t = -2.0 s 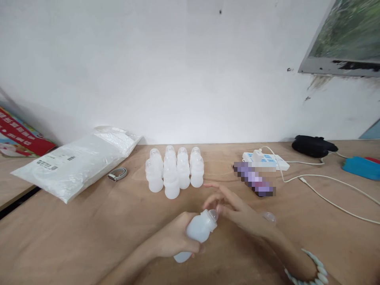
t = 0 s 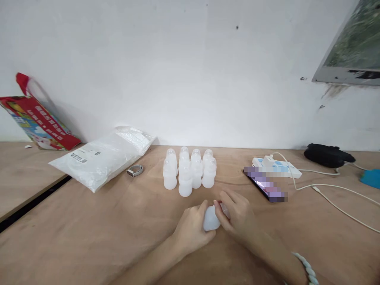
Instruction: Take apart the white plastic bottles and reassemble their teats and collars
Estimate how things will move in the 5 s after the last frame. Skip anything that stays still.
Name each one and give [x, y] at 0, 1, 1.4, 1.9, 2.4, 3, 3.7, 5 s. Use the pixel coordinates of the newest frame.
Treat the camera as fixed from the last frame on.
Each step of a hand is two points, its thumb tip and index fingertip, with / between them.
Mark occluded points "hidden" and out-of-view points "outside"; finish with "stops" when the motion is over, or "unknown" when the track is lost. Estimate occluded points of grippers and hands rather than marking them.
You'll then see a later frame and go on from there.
white plastic bottle: [208, 220] [203, 218] [210, 214] [225, 197] [221, 182] [218, 169] stops
clear bottle cap: [224, 210] [220, 203] [218, 200] [235, 179] [226, 168] [219, 159] stops
left hand: [208, 228]/[209, 219] [216, 222]/[211, 214] [216, 226]/[214, 207] [216, 233]/[218, 201] [215, 234]/[222, 211] [218, 231]/[224, 208] [216, 233]/[227, 222] [185, 185]/[181, 169]
right hand: [218, 201]/[220, 213] [206, 197]/[204, 206] [206, 209]/[211, 197] [227, 180]/[233, 182] unknown

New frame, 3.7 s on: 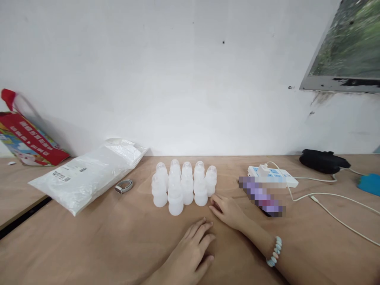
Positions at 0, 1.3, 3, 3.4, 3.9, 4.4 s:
white plastic bottle: [211, 183] [209, 183] [219, 185] [206, 242] [201, 245] outside
clear bottle cap: [212, 172] [210, 171] [221, 172] [207, 227] [202, 240] hidden
translucent screw collar: hidden hidden [220, 176] [207, 232] [202, 242] outside
left hand: [209, 260]/[221, 245] [175, 203]/[172, 184] [156, 200]/[140, 177] [216, 258]/[209, 227] [214, 269]/[207, 245] unknown
right hand: [213, 206]/[214, 209] [199, 203]/[210, 170] [216, 193]/[219, 183] [210, 261]/[206, 243] [190, 251]/[203, 242] unknown

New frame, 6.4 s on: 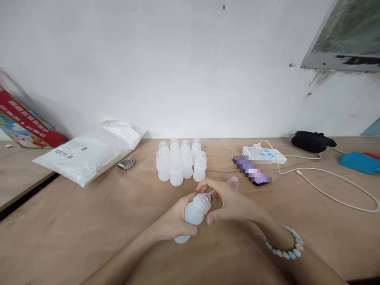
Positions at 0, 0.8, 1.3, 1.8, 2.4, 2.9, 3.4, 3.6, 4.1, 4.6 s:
white plastic bottle: [190, 219] [194, 204] [156, 187] stops
translucent screw collar: [203, 203] [226, 206] [225, 204] [211, 204] [205, 208] [205, 211] stops
clear silicone teat: [208, 197] [227, 205] [226, 203] [213, 203] [211, 206] [211, 210] stops
left hand: [201, 233]/[208, 209] [200, 217]/[199, 200] [164, 192]/[161, 179] [179, 207]/[179, 197] [216, 217]/[209, 207] [216, 222]/[211, 210] [217, 226]/[212, 213] [216, 223]/[212, 211] stops
right hand: [203, 221]/[199, 192] [231, 219]/[222, 206] [229, 216]/[220, 204] [214, 214]/[208, 199] [210, 208]/[211, 208] [209, 213]/[215, 219] [211, 217]/[217, 222] [211, 214]/[215, 220] [211, 217]/[216, 219] [210, 215]/[213, 218]

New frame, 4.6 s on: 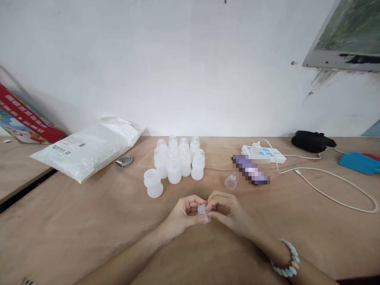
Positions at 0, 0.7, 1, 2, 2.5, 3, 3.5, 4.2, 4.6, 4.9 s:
translucent screw collar: [202, 210] [206, 204] [211, 196] [213, 190] stops
clear silicone teat: [207, 211] [204, 204] [201, 201] [193, 200] stops
white plastic bottle: [198, 166] [198, 166] [198, 166] [197, 167] [192, 211] [208, 259] [178, 230] [185, 204] [186, 224] [179, 228]
clear bottle cap: [199, 154] [199, 154] [199, 154] [200, 155] [202, 199] [258, 160] [236, 161] [213, 162] stops
translucent screw collar: hidden hidden hidden hidden [199, 202] [219, 244] [185, 204] [193, 187] [201, 198] [194, 198]
clear silicone teat: hidden hidden hidden hidden hidden [228, 236] [187, 196] [197, 180] [205, 195] [198, 191]
left hand: [211, 221]/[208, 208] [205, 203]/[202, 198] [201, 197]/[198, 208] [185, 198]/[191, 185] [197, 215]/[195, 209] [224, 265]/[223, 250] [195, 237]/[188, 219] [201, 208]/[197, 190] [203, 235]/[199, 223] [183, 228]/[197, 225]
right hand: [207, 212]/[209, 216] [206, 210]/[204, 198] [213, 200]/[210, 188] [198, 159]/[200, 150] [186, 205]/[201, 201] [253, 144]/[251, 160] [219, 173]/[216, 168] [198, 177]/[196, 175] [186, 208]/[200, 205] [198, 222]/[182, 184]

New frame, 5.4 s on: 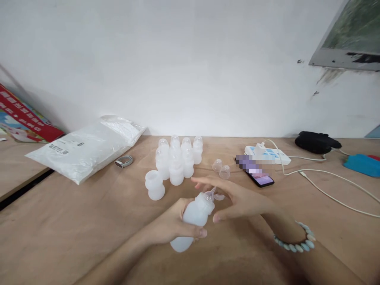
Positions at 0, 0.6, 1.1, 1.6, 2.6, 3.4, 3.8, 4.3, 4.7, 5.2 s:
white plastic bottle: [190, 225] [186, 222] [181, 191] [174, 185] [168, 180] [167, 186] stops
translucent screw collar: [205, 203] [210, 190] [215, 173] [213, 176] [201, 185] [201, 202] [202, 206] [201, 206] [203, 206] [199, 199]
clear silicone teat: [210, 196] [215, 185] [219, 171] [219, 173] [206, 183] [208, 199] [208, 205] [207, 205] [201, 204] [196, 201]
left hand: [210, 238]/[206, 223] [202, 226]/[204, 219] [192, 191]/[187, 180] [177, 188]/[183, 172] [190, 194]/[193, 180] [207, 213]/[205, 196] [205, 216]/[204, 197] [205, 218]/[203, 197] [207, 218]/[205, 196] [197, 196]/[200, 208]
right hand: [208, 226]/[191, 187] [210, 205]/[202, 189] [215, 176]/[210, 167] [213, 178]/[208, 169] [199, 193]/[204, 182] [200, 209]/[208, 200] [206, 202]/[209, 209] [205, 204]/[210, 213] [204, 204]/[209, 212] [203, 202]/[207, 207]

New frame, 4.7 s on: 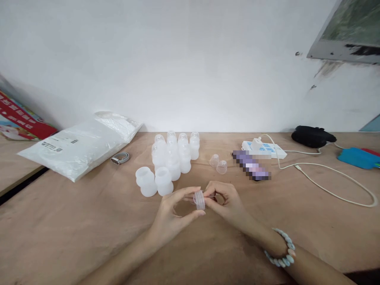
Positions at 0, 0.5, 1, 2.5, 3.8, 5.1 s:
translucent screw collar: [199, 200] [196, 194] [220, 184] stops
clear silicone teat: [198, 199] [193, 196] [187, 187] [195, 207] [195, 206] hidden
white plastic bottle: [194, 147] [194, 147] [194, 147] [208, 142] [206, 268] [187, 203]
clear bottle cap: [195, 137] [195, 137] [195, 137] [223, 134] [269, 144] [236, 177]
screw collar with clear teat: hidden hidden hidden [219, 136] [220, 257] [201, 181]
left hand: [203, 212]/[201, 191] [194, 191]/[197, 202] [184, 187]/[186, 198] [188, 201]/[194, 196] [217, 263]/[213, 249] [204, 207]/[196, 182]
right hand: [201, 198]/[205, 206] [200, 197]/[204, 201] [210, 189]/[212, 176] [213, 143]/[221, 129] [262, 138]/[256, 152] [200, 193]/[195, 166]

